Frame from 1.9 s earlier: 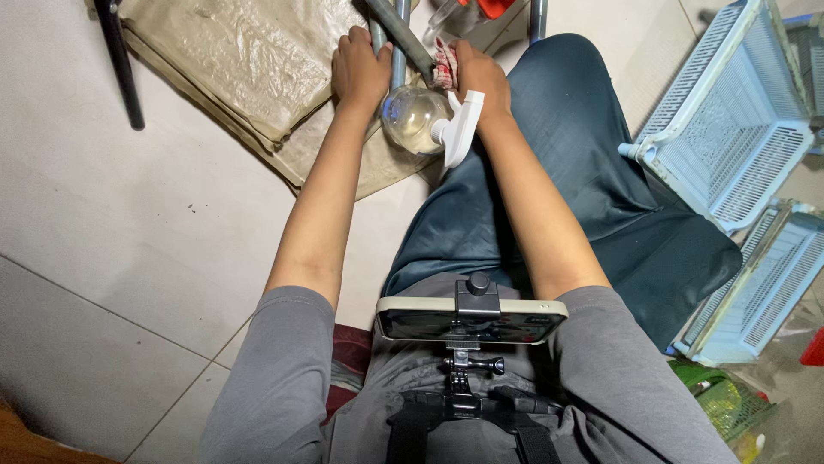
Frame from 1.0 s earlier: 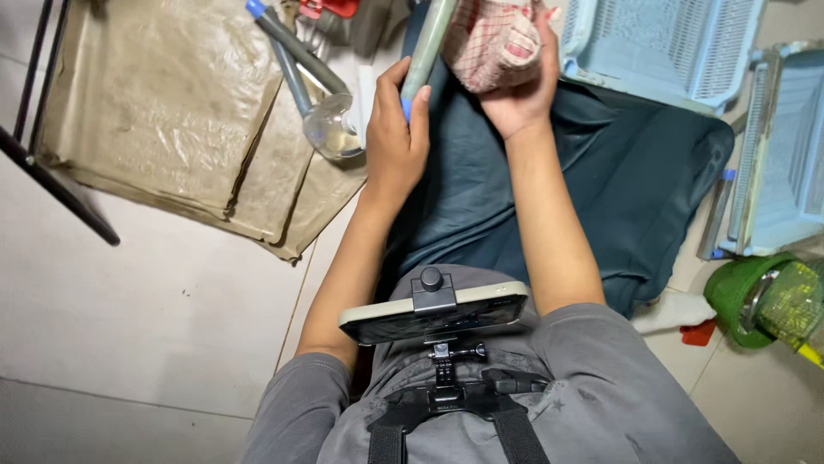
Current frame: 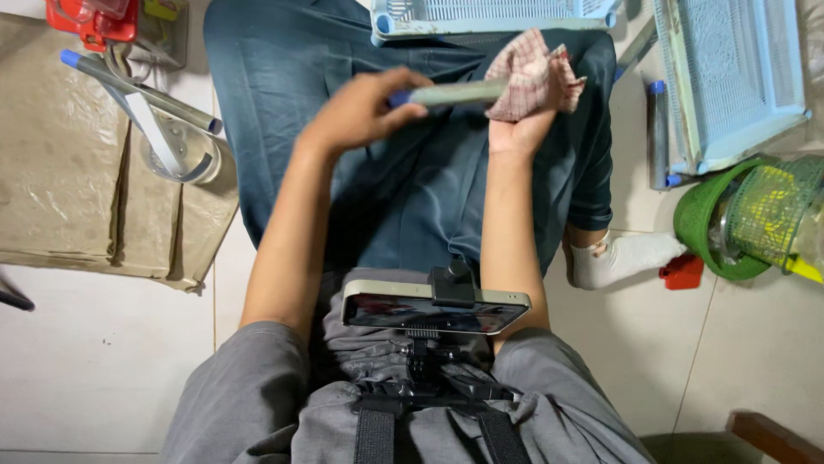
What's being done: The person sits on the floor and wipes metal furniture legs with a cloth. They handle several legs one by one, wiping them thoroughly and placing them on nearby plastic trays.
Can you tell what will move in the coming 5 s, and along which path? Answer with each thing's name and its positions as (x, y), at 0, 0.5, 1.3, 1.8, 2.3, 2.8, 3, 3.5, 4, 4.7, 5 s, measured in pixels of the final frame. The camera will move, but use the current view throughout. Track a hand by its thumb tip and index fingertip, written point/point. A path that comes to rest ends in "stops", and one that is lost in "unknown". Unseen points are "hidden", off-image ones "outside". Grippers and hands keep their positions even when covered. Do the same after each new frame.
red and white checked cloth: (534, 77) (464, 83) (494, 82) (502, 97) (478, 98) (527, 90) (529, 88) (491, 92) (465, 103) (396, 110) (259, 56)
gray metal leg with blue tip: (466, 93) (471, 89) (439, 93) (446, 107) (481, 95) (472, 110) (460, 101) (416, 81) (489, 72) (296, 55) (38, 86)
left hand: (424, 111)/(426, 86) (413, 108)/(414, 104) (387, 102)/(391, 103) (401, 115)/(408, 111) (424, 128)/(427, 125) (426, 136)/(424, 122) (410, 124)/(409, 101) (365, 57)/(375, 68) (445, 134)/(444, 111) (239, 30)/(237, 1) outside
right hand: (554, 73)/(543, 47) (479, 73)/(476, 61) (491, 82)/(498, 66) (496, 93)/(501, 76) (485, 92)/(494, 80) (549, 80)/(547, 68) (550, 72)/(550, 63) (489, 79)/(494, 68) (462, 90)/(479, 71) (395, 123)/(395, 56) (261, 75)/(245, 16)

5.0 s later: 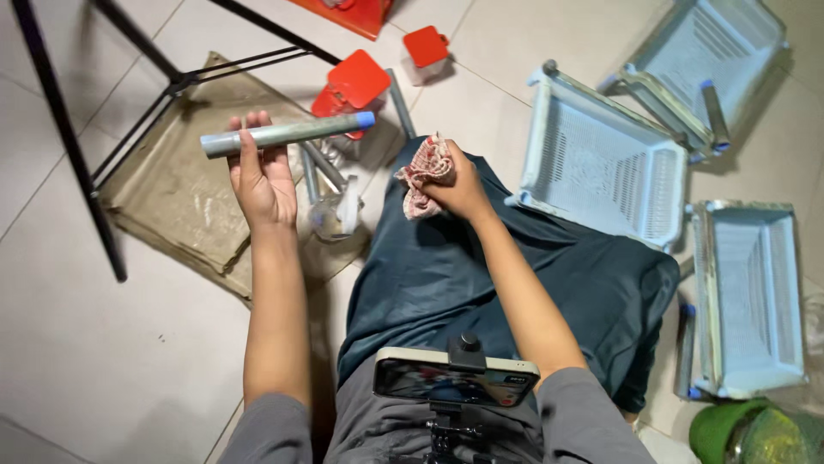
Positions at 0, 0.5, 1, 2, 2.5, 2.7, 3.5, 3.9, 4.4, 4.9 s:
red and white checked cloth: (426, 174) (356, 163) (358, 173) (439, 126) (429, 126) (427, 127) (441, 134) (487, 169) (544, 223) (577, 251)
gray metal leg with blue tip: (288, 133) (295, 169) stops
gray metal leg with blue tip: (402, 107) (402, 107) (402, 107) (402, 107) (400, 102) (398, 103) (416, 96) (494, 149) (567, 227) (551, 256)
left hand: (243, 139)/(237, 121) (302, 169)/(308, 178) (333, 183)/(318, 175) (409, 137)/(408, 132) (419, 133)/(410, 129) (419, 136)/(407, 126) (409, 123)/(403, 109) (474, 170)/(474, 155) (528, 230)/(536, 222) (514, 249)/(523, 252)
right hand: (421, 185)/(431, 149) (352, 177)/(348, 153) (356, 187)/(357, 160) (437, 127)/(445, 120) (423, 127)/(439, 116) (422, 129)/(439, 117) (451, 130)/(455, 126) (514, 183)/(496, 162) (545, 232)/(540, 222) (581, 252)/(589, 241)

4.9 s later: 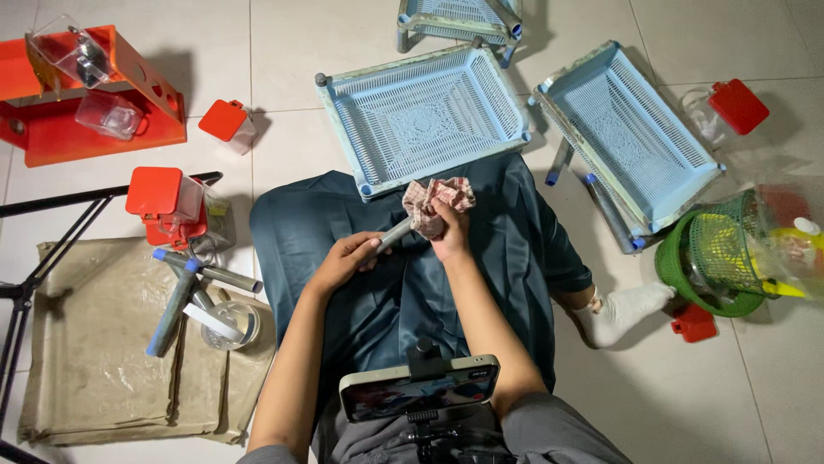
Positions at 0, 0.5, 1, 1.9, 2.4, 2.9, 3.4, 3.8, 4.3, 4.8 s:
red and white checked cloth: (435, 204) (404, 223) (404, 229) (427, 207) (450, 203) (457, 198) (446, 203) (436, 205) (404, 223) (393, 228)
gray metal leg with blue tip: (409, 226) (420, 203) (413, 203) (392, 215) (408, 226) (409, 223) (416, 226) (406, 223) (408, 219) (371, 217)
left hand: (375, 243)/(388, 238) (387, 224)/(388, 227) (368, 226)/(368, 211) (379, 231)/(371, 220) (386, 233)/(388, 244) (389, 242)/(382, 232) (382, 230)/(385, 255) (389, 239)/(381, 228) (377, 227)/(391, 227) (378, 228)/(376, 216)
right hand: (437, 202)/(439, 188) (404, 222)/(408, 206) (399, 221)/(410, 203) (434, 200)/(428, 190) (459, 199)/(456, 185) (463, 190)/(458, 185) (450, 194)/(448, 187) (442, 195)/(438, 189) (402, 218)/(401, 205) (387, 238)/(396, 212)

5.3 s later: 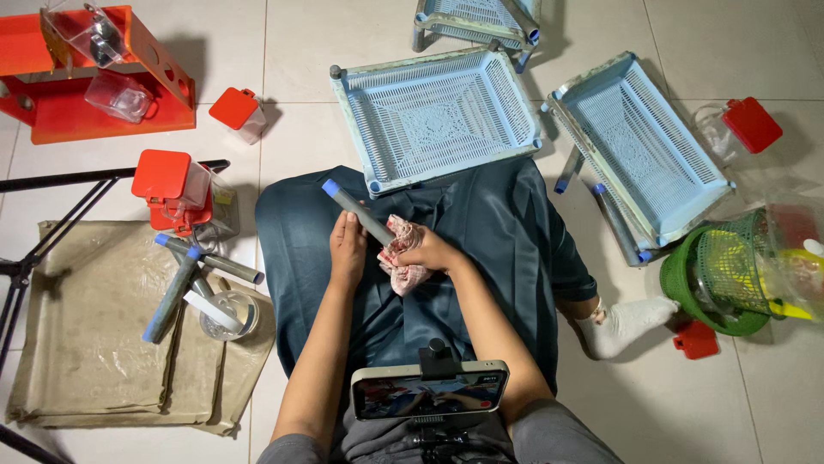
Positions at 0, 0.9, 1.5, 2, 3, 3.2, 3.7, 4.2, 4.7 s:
red and white checked cloth: (403, 255) (423, 225) (423, 226) (439, 218) (453, 221) (399, 245) (399, 243) (414, 255) (460, 211)
gray metal leg with blue tip: (364, 217) (368, 212) (368, 218) (382, 231) (433, 221) (427, 218) (370, 229) (363, 232) (398, 231)
left hand: (350, 215)/(361, 204) (348, 213)/(352, 205) (357, 212)/(350, 205) (377, 244)/(366, 231) (386, 231)/(390, 258) (385, 234)/(402, 243) (389, 235)/(387, 218) (362, 228)/(357, 210) (397, 245)/(392, 227)
right hand: (396, 259)/(387, 227) (417, 220)/(415, 216) (422, 216)/(419, 210) (440, 199)/(433, 199) (447, 209)/(453, 203) (392, 243)/(400, 226) (398, 249)/(401, 226) (403, 261)/(396, 237) (470, 196)/(463, 193)

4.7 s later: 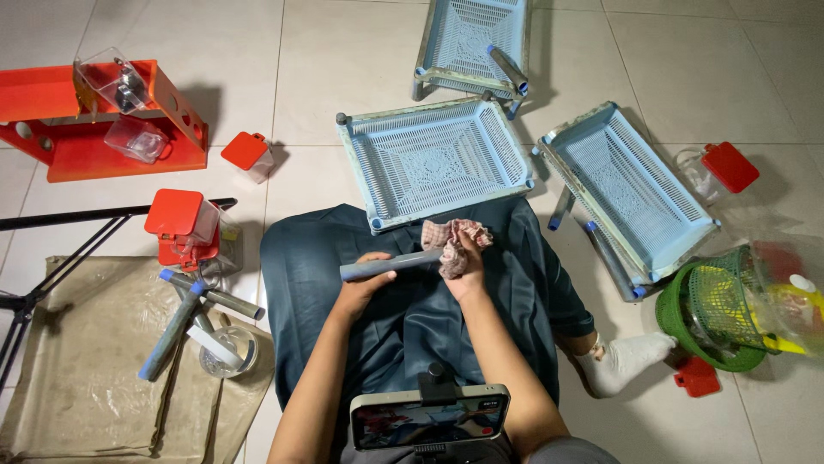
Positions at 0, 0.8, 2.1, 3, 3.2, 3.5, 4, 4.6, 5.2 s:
red and white checked cloth: (453, 244) (430, 249) (413, 269) (445, 243) (424, 249) (417, 249) (436, 247) (473, 246) (455, 246)
gray metal leg with blue tip: (394, 263) (380, 264) (432, 232) (407, 254) (424, 247) (420, 244) (427, 250) (426, 255) (434, 254)
left hand: (393, 276)/(388, 259) (389, 272)/(383, 255) (397, 286)/(399, 279) (346, 259)/(359, 268) (366, 264)/(374, 263) (363, 263)/(365, 254) (379, 278)/(376, 263) (367, 258)/(380, 259) (378, 267)/(387, 261)
right hand: (463, 229)/(456, 226) (434, 255)/(430, 236) (411, 264)/(418, 247) (449, 236)/(443, 228) (419, 249)/(420, 239) (417, 250)/(423, 237) (436, 245)/(435, 233) (479, 240)/(476, 230) (459, 242)/(459, 227)

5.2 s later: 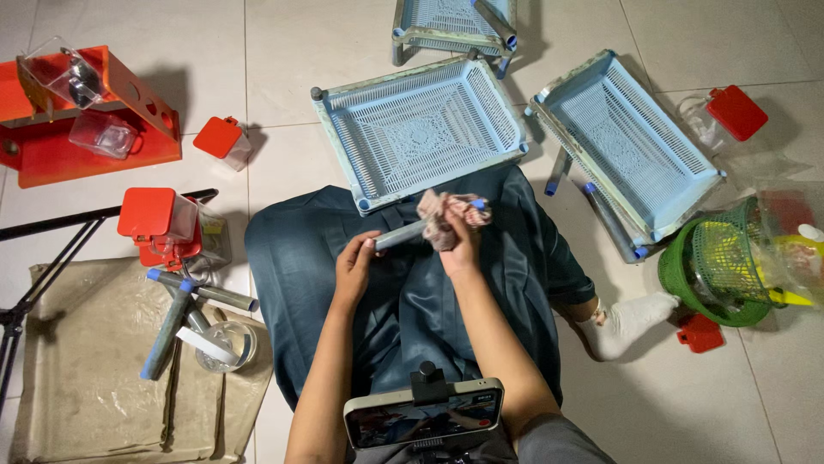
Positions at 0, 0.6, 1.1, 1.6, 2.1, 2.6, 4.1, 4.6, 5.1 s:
red and white checked cloth: (449, 217) (443, 217) (465, 216) (448, 220) (413, 244) (421, 235) (411, 255) (411, 263) (394, 262)
gray metal leg with blue tip: (429, 226) (429, 223) (441, 230) (437, 228) (430, 204) (448, 211) (362, 238) (359, 239) (337, 247)
left hand: (371, 242)/(380, 235) (382, 249)/(381, 238) (388, 248)/(402, 247) (379, 243)/(390, 242) (400, 263)/(397, 246) (404, 261)/(397, 247) (374, 223)/(365, 225) (369, 229)/(369, 248) (331, 233)/(346, 244)
right hand: (453, 213)/(453, 196) (443, 219)/(442, 206) (470, 209)/(468, 197) (450, 217)/(451, 202) (410, 239)/(417, 219) (422, 233)/(424, 217) (407, 241)/(395, 235) (404, 249)/(390, 242) (389, 256)/(389, 242)

